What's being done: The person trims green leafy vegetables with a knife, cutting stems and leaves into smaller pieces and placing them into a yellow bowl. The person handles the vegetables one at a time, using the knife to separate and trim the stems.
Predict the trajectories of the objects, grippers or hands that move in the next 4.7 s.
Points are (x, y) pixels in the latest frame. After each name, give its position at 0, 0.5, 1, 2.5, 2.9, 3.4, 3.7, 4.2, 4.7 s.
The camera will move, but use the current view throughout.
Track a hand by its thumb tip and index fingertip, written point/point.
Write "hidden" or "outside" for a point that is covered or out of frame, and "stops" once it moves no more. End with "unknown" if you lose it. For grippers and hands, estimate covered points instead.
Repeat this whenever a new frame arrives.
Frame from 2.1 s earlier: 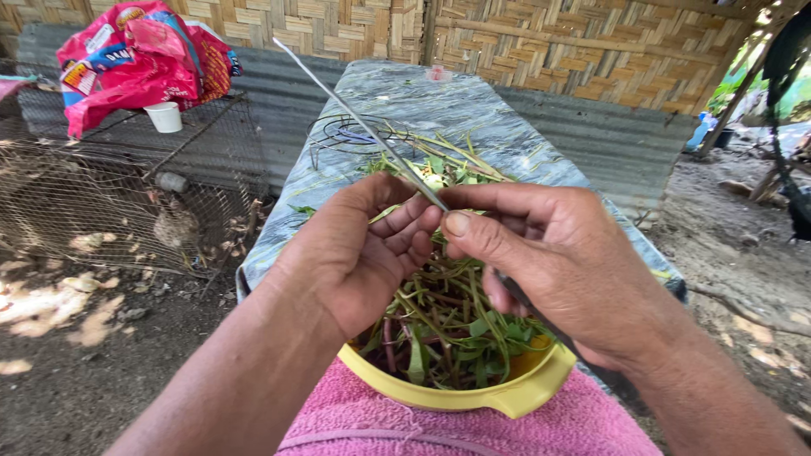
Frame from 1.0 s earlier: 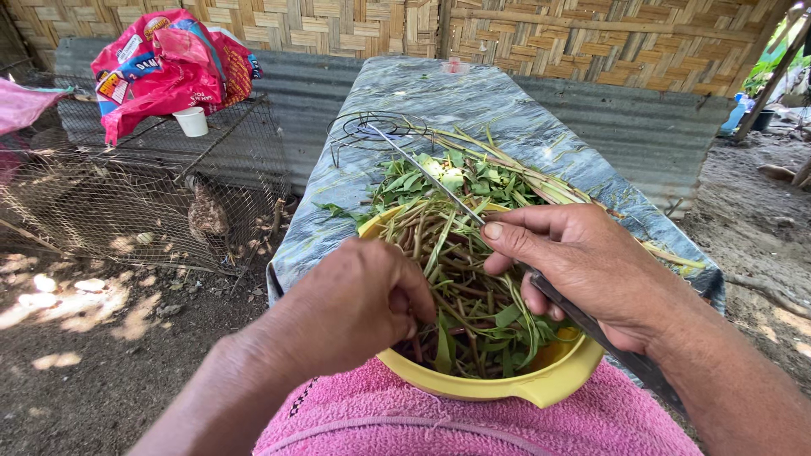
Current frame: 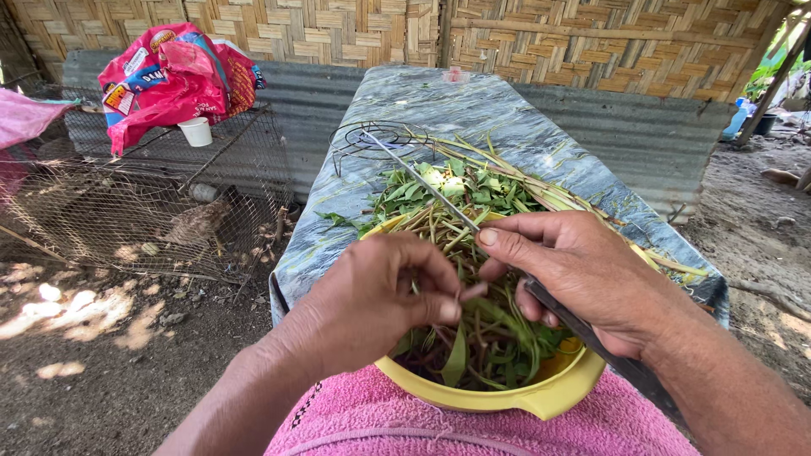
long knife with dark handle: (494, 246) (508, 235) (502, 222) (470, 209) (471, 209) (471, 212) (473, 214) (470, 218) (466, 218)
short reddish stem with leaf: (471, 294) (446, 229) (454, 229) (453, 199) (449, 195) (447, 196) (453, 197) (457, 198) (461, 204)
left hand: (447, 317)/(446, 303) (427, 217)/(444, 229) (437, 218)/(461, 212) (435, 187)/(444, 185) (431, 184)/(441, 185) (425, 186)/(438, 190) (432, 189)/(440, 196) (434, 195)/(446, 203) (431, 200)/(441, 205)
right hand: (493, 240)/(485, 247) (509, 218)/(494, 236) (524, 203)/(497, 234) (499, 229)/(466, 200) (500, 227)/(466, 199) (501, 232)/(471, 205) (502, 229)/(468, 198) (491, 236)/(466, 194) (483, 237)/(468, 195)

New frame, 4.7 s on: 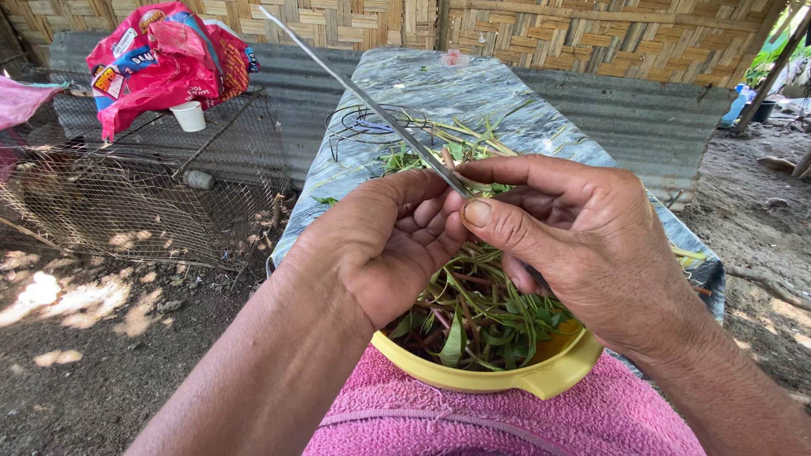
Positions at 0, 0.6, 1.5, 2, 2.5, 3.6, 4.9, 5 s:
long knife with dark handle: (464, 194) (467, 188) (490, 215) (500, 216) (505, 214) (505, 207) (473, 194) (471, 193)
left hand: (428, 176)/(438, 183) (442, 176)/(453, 184) (415, 223)/(415, 209) (419, 214)/(415, 201) (466, 312)/(441, 301) (473, 316)/(481, 297) (421, 166)/(432, 176) (418, 164)/(430, 174)
right hand: (482, 212)/(466, 171) (479, 206)/(466, 166) (487, 206)/(473, 218) (495, 199)/(482, 223) (501, 195)/(487, 204) (508, 201)/(495, 187) (502, 213)/(470, 175) (499, 214)/(467, 175)

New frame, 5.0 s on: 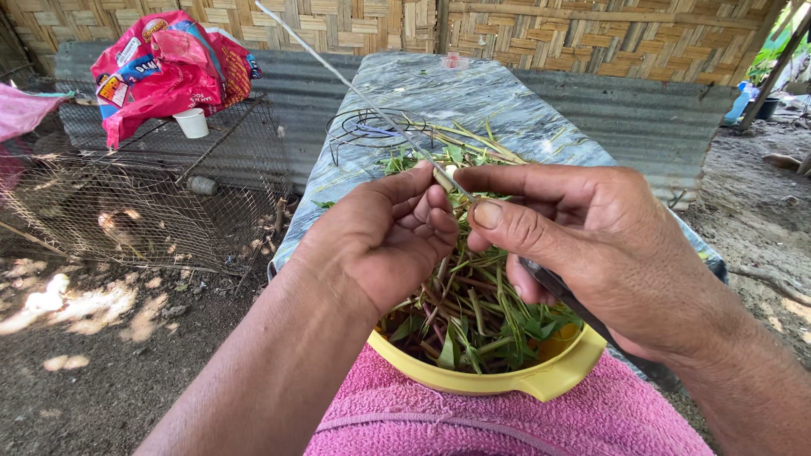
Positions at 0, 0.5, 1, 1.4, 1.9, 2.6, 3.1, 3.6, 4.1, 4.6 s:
short thick green stem: (444, 179) (450, 176) (455, 173) (459, 180) (461, 182) (453, 182) (456, 180) (461, 192) (463, 199) (458, 208)
left hand: (417, 169)/(429, 178) (418, 173)/(435, 177) (427, 173)/(440, 179) (436, 175)/(445, 180) (434, 168)/(444, 176) (434, 173)/(444, 175) (422, 156)/(439, 168) (429, 169)/(441, 166) (433, 180)/(446, 184) (437, 185)/(455, 187)
right hand: (497, 217)/(465, 178) (484, 218)/(461, 173) (487, 215)/(466, 163) (489, 208)/(470, 174) (497, 207)/(476, 167) (484, 209)/(461, 181) (487, 205)/(468, 170) (488, 208)/(471, 173) (484, 213)/(467, 177) (479, 204)/(460, 187)

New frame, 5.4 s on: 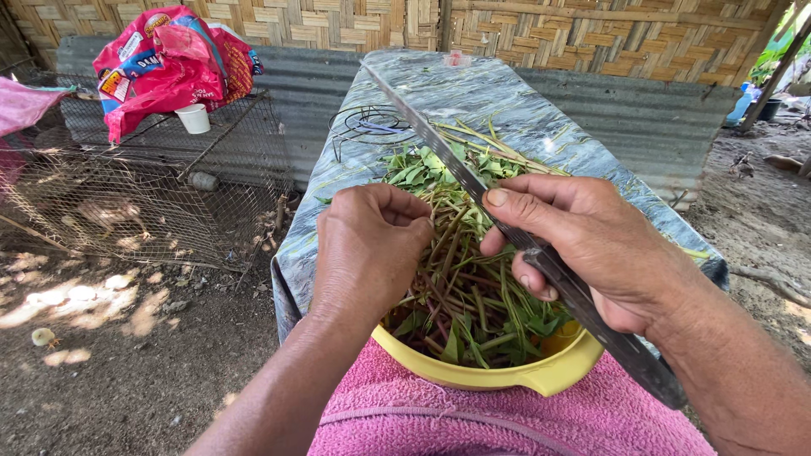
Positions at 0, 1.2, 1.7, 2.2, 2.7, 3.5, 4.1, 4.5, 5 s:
long knife with dark handle: (499, 217) (524, 213) (539, 210) (554, 219) (558, 219) (553, 223) (546, 219) (542, 222) (541, 226)
pile of cut green stems and leaves: (469, 291) (487, 286) (478, 289) (484, 291) (471, 294) (486, 300) (473, 296) stops
left hand: (423, 222)/(423, 215) (456, 292)/(468, 287) (497, 263)/(490, 203) (460, 304)/(445, 281) (506, 249)/(450, 189) (544, 259)/(487, 210) (452, 244)/(415, 221) (461, 244)/(412, 209) (458, 241)/(421, 226)
right hand: (499, 201)/(483, 213) (520, 198)/(502, 201) (536, 184)/(522, 202) (543, 194)/(536, 210) (550, 194)/(543, 211) (542, 195)/(536, 213) (538, 195)/(535, 213) (536, 199)/(533, 216) (529, 203)/(530, 221)

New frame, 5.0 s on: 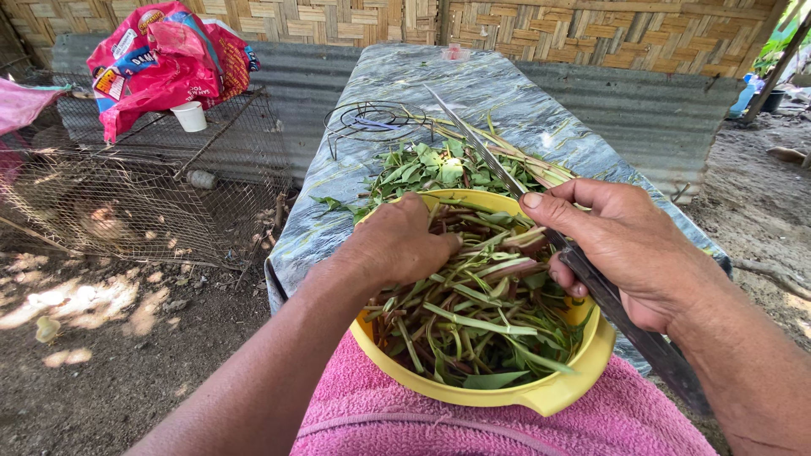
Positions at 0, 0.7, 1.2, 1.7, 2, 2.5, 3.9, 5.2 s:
long knife with dark handle: (542, 227) (538, 226) (537, 214) (541, 221) (549, 216) (556, 247) (564, 216) (566, 216)
pile of cut green stems and leaves: (471, 299) (475, 297) (477, 277) (496, 290) (494, 287) (469, 297) (485, 292) (473, 295)
left hand: (457, 242)/(420, 226) (459, 287)/(432, 216) (434, 233)/(445, 169) (506, 320)/(470, 217) (520, 300)/(460, 220) (511, 298)/(430, 193) (450, 308)/(461, 222) (480, 237)/(499, 230)
right hand: (531, 203)/(531, 221) (528, 204)/(526, 223) (514, 181)/(519, 199) (516, 190)/(522, 210) (532, 180)/(530, 204) (531, 203)/(534, 237) (538, 172)/(535, 189) (533, 208)/(529, 216)

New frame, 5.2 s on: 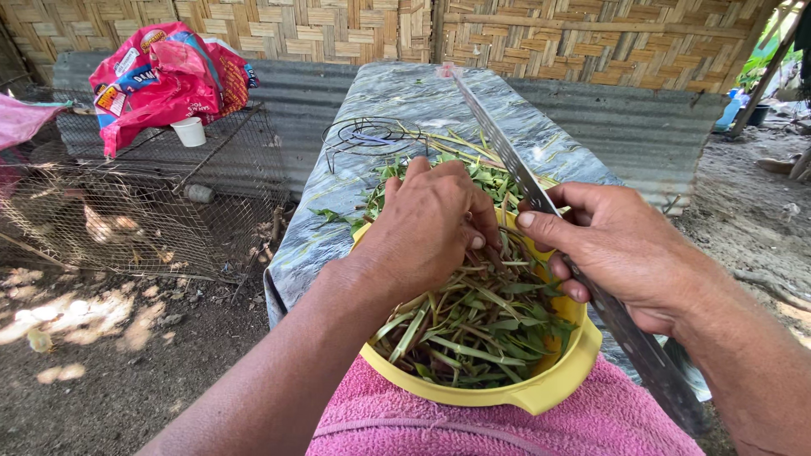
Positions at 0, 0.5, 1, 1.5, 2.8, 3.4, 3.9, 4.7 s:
long knife with dark handle: (555, 229) (564, 205) (544, 194) (521, 194) (474, 198) (476, 197) (485, 195) (484, 191)
short reddish-green stem: hidden (431, 136) (454, 128) (459, 151) (456, 172) (458, 178) (469, 182) (466, 187)
left hand: (474, 249)/(492, 243) (426, 136)/(436, 135) (451, 152)/(452, 135) (447, 176)/(447, 155) (430, 166)/(446, 162) (437, 166)/(453, 168) (447, 165)/(465, 171) (439, 170)/(441, 156)
right hand: (523, 222)/(520, 229) (552, 164)/(533, 185) (548, 142)/(521, 177) (522, 164)/(499, 146) (488, 215)/(462, 166) (492, 214)/(466, 174) (503, 205)/(474, 171) (500, 206)/(470, 166)

